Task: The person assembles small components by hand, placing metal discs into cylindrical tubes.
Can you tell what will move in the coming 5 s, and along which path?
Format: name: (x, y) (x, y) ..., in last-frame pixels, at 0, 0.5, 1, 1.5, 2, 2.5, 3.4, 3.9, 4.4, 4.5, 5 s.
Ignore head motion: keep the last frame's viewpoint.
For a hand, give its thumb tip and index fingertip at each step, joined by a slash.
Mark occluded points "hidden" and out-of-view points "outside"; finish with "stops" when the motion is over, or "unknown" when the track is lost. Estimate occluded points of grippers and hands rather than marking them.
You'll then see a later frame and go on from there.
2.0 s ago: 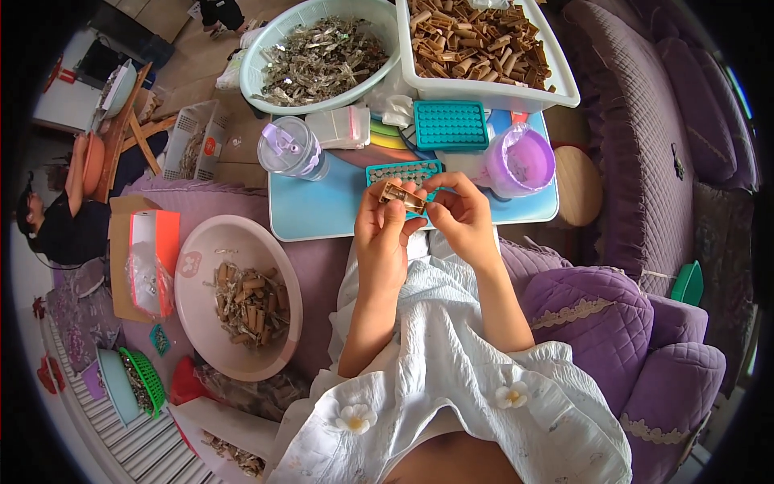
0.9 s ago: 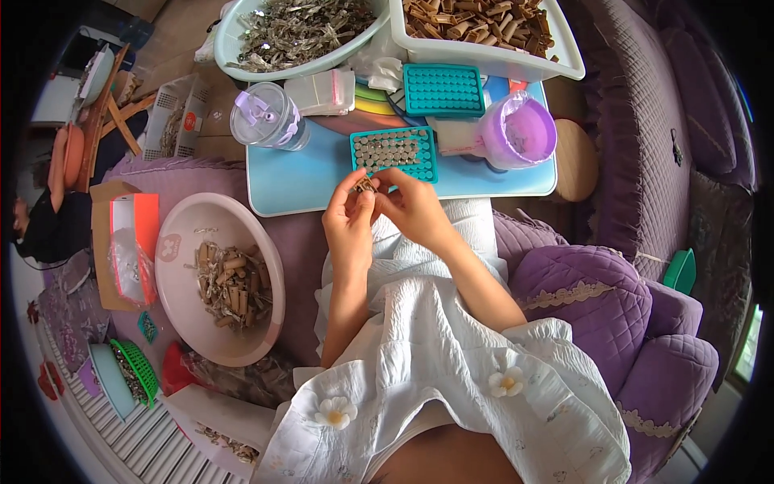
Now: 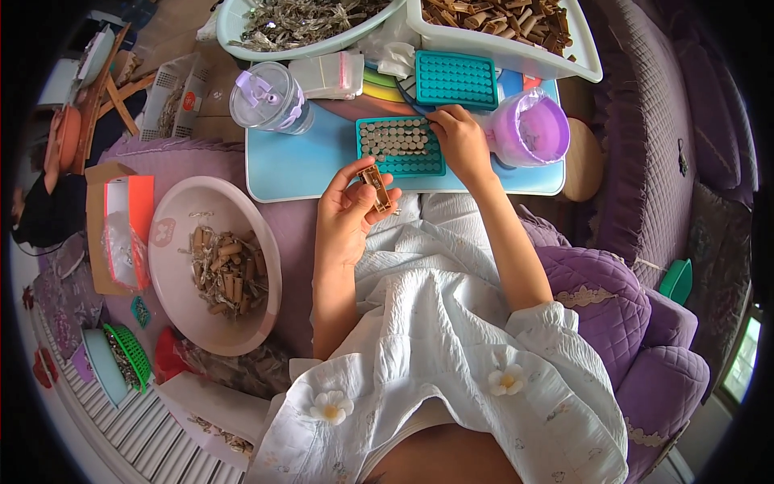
brown half-tube casing with metal insert: (376, 188) (382, 201) (375, 193) (384, 196) (382, 205) (373, 197) (382, 197) (383, 196) (391, 197) (394, 197) (402, 196)
left hand: (371, 186)/(371, 161) (372, 184)/(374, 165) (368, 185)/(372, 167) (383, 189)/(381, 168) (377, 190)/(381, 176) (366, 186)/(372, 172) (382, 191)/(381, 172) (384, 193)/(384, 173) (394, 205)/(393, 183) (397, 207)/(398, 188) (404, 198)/(410, 180)
right hand: (436, 124)/(435, 117) (388, 189)/(380, 177) (430, 120)/(426, 112) (398, 177)/(397, 172) (397, 197)/(385, 186) (433, 143)/(435, 134) (405, 170)/(406, 162) (400, 189)/(399, 180) (407, 202)/(409, 197) (409, 203)/(413, 198) (414, 187)/(400, 153)

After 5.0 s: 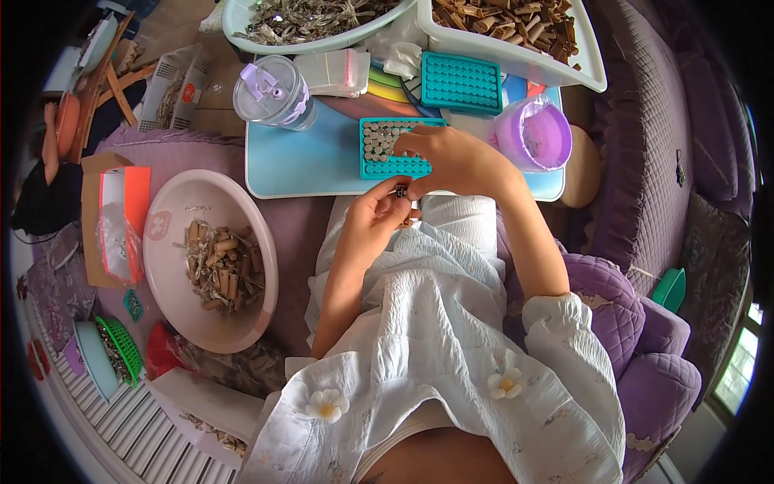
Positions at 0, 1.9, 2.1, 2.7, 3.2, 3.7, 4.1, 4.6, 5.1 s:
brown half-tube casing with metal insert: (403, 197) (362, 191) (356, 195) (376, 199) (381, 197) (392, 216) (375, 239) (335, 202) (374, 205)
brown half-tube cover: hidden (394, 167) (378, 194) (395, 201) (394, 197) (393, 220) (378, 241) (335, 202) (374, 205)
left hand: (406, 200)/(412, 182) (349, 200)/(340, 169) (356, 210)/(339, 176) (387, 216)/(372, 181) (387, 212)/(374, 179) (413, 233)/(397, 188) (346, 249)/(394, 217) (306, 198)/(342, 179) (350, 187)/(383, 183)
right hand: (416, 189)/(403, 154) (410, 180)/(403, 152) (389, 206)/(388, 181) (401, 212)/(407, 194) (401, 210)/(407, 188) (399, 232)/(408, 210) (372, 259)/(393, 242) (539, 140)/(536, 135) (531, 126)/(530, 120)

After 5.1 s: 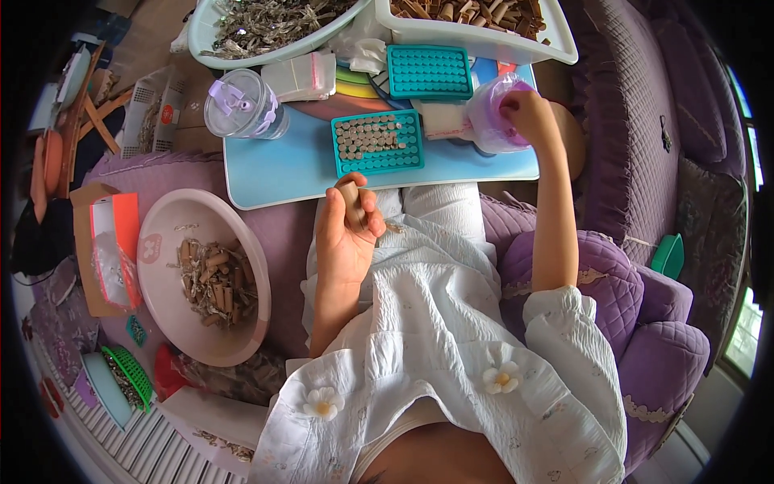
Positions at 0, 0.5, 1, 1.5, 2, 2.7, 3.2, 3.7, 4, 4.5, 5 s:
brown half-tube casing with metal insert: (352, 202) (339, 201) (340, 197) (339, 187) (345, 203) (361, 215) (388, 225) (379, 213) (380, 219) (379, 209) (390, 209)
brown half-tube cover: (352, 202) (339, 201) (340, 197) (339, 187) (345, 203) (361, 215) (388, 225) (379, 213) (380, 219) (379, 209) (390, 209)
left hand: (327, 187)/(359, 179) (314, 183)/(343, 175) (317, 185)/(342, 173) (315, 182)/(345, 165) (322, 193)/(363, 182) (343, 197)/(368, 212) (374, 198)/(397, 206) (365, 195)/(390, 202) (367, 201)/(390, 204) (390, 217)/(377, 191) (397, 239)/(393, 237)
right hand: (507, 107)/(506, 101) (535, 96)/(527, 91) (521, 100)/(516, 84) (508, 104)/(506, 100) (432, 159)/(428, 140) (391, 227)/(383, 210) (410, 226)/(403, 208) (396, 206)/(393, 193) (389, 205)/(386, 197) (399, 176)/(399, 167) (404, 196)/(381, 218)

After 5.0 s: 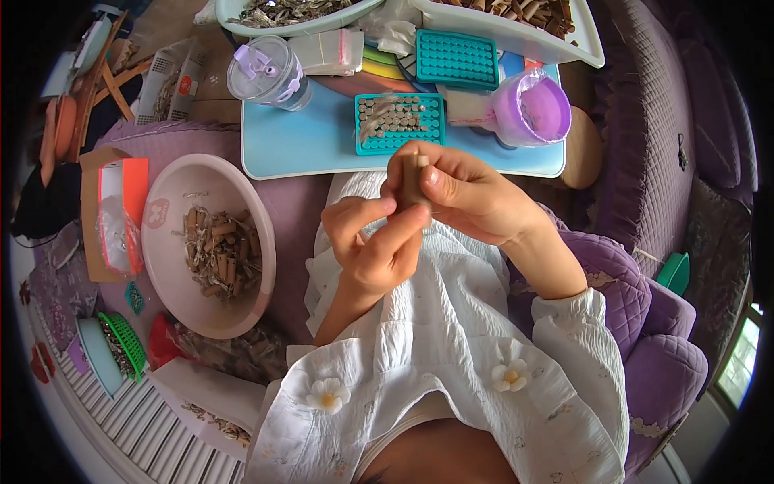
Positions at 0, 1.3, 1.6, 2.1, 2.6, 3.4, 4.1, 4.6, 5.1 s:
brown half-tube casing with metal insert: (412, 181) (191, 220) hidden hidden hidden hidden hidden hidden hidden
brown half-tube cover: (412, 181) (191, 220) hidden hidden hidden hidden hidden hidden hidden
brown half-tube casing: hidden hidden hidden hidden (521, 63) (507, 90) (481, 58) (466, 115) (436, 126)
small metal insert with clear strip: hidden hidden hidden hidden hidden hidden (460, 73) (439, 118) (426, 123)
left hand: (415, 217)/(413, 211) (190, 232)/(199, 227) (221, 286)/(217, 289) (292, 2)/outside outside outside (469, 74)/(458, 54) (437, 122)/(431, 110) (426, 126)/(408, 113)
right hand: (432, 165)/(403, 189) (448, 55)/(442, 32) outside outside (529, 61)/(533, 53) (515, 96)/(517, 86) (509, 76)/(509, 71) (468, 129)/(472, 133) (442, 145)/(451, 148)

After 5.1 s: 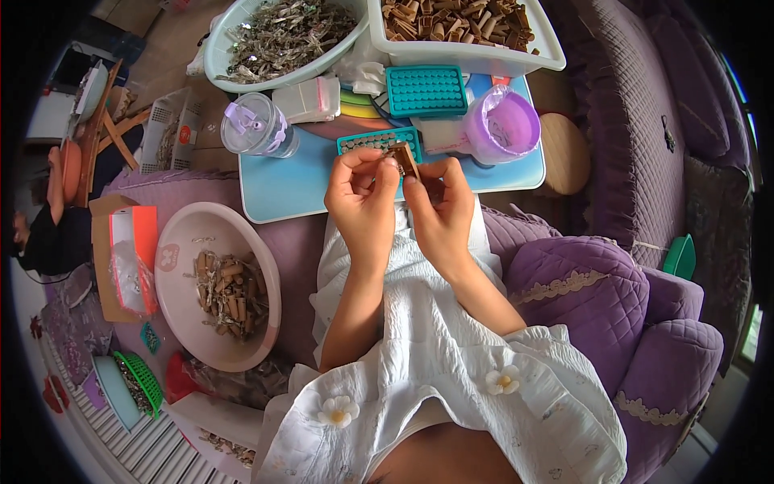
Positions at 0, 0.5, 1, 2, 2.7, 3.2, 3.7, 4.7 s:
brown half-tube casing: (404, 161) (390, 159) (407, 174) (375, 190) (389, 197) (390, 197) (398, 202) (355, 213)
small metal insert with clear strip: (393, 160) (389, 161) (407, 180) (367, 185) (384, 194) (385, 194) (394, 200) (350, 211)
left hand: (393, 163)/(376, 153) (393, 163)/(401, 141) (417, 183)/(418, 156) (362, 183)/(359, 165) (369, 195)/(371, 174) (380, 197)/(377, 172) (399, 208)/(390, 182) (356, 217)/(347, 192)
right hand: (412, 177)/(420, 179) (399, 179)/(402, 176) (419, 166)/(410, 177) (411, 199)/(414, 195) (419, 210)/(428, 201) (423, 212)/(432, 203) (419, 211)/(422, 200) (414, 173)/(411, 166)

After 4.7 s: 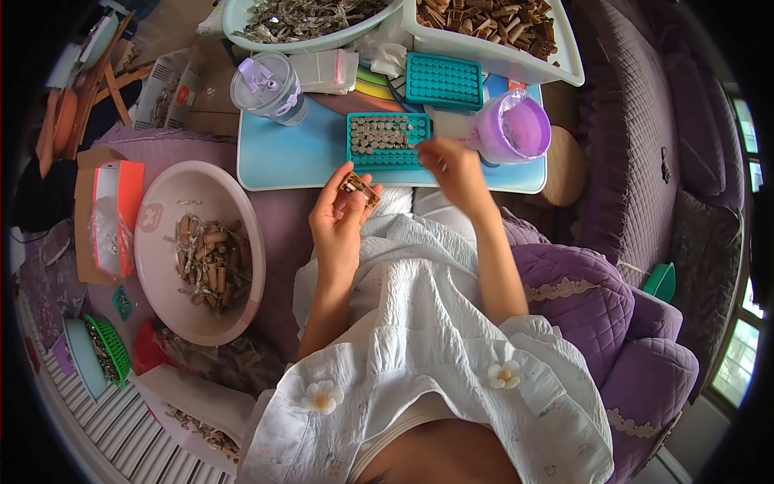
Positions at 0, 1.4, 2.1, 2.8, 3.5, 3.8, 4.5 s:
brown half-tube casing: (359, 189) (372, 194) (371, 194) (377, 192) (371, 196) (371, 191) (379, 198)
small metal insert with clear strip: (354, 185) (364, 183) (368, 185) (375, 185) (369, 187) (369, 182) (375, 189)
left hand: (361, 192)/(354, 166) (369, 187)/(372, 171) (368, 190)/(373, 173) (376, 189)/(377, 171) (366, 188)/(377, 176) (368, 184)/(375, 171) (378, 191)/(381, 175)
right hand: (422, 159)/(420, 151) (386, 193)/(380, 180) (418, 150)/(417, 140) (392, 189)/(391, 179) (412, 120)/(407, 112) (404, 147)/(405, 141) (391, 189)/(388, 182)

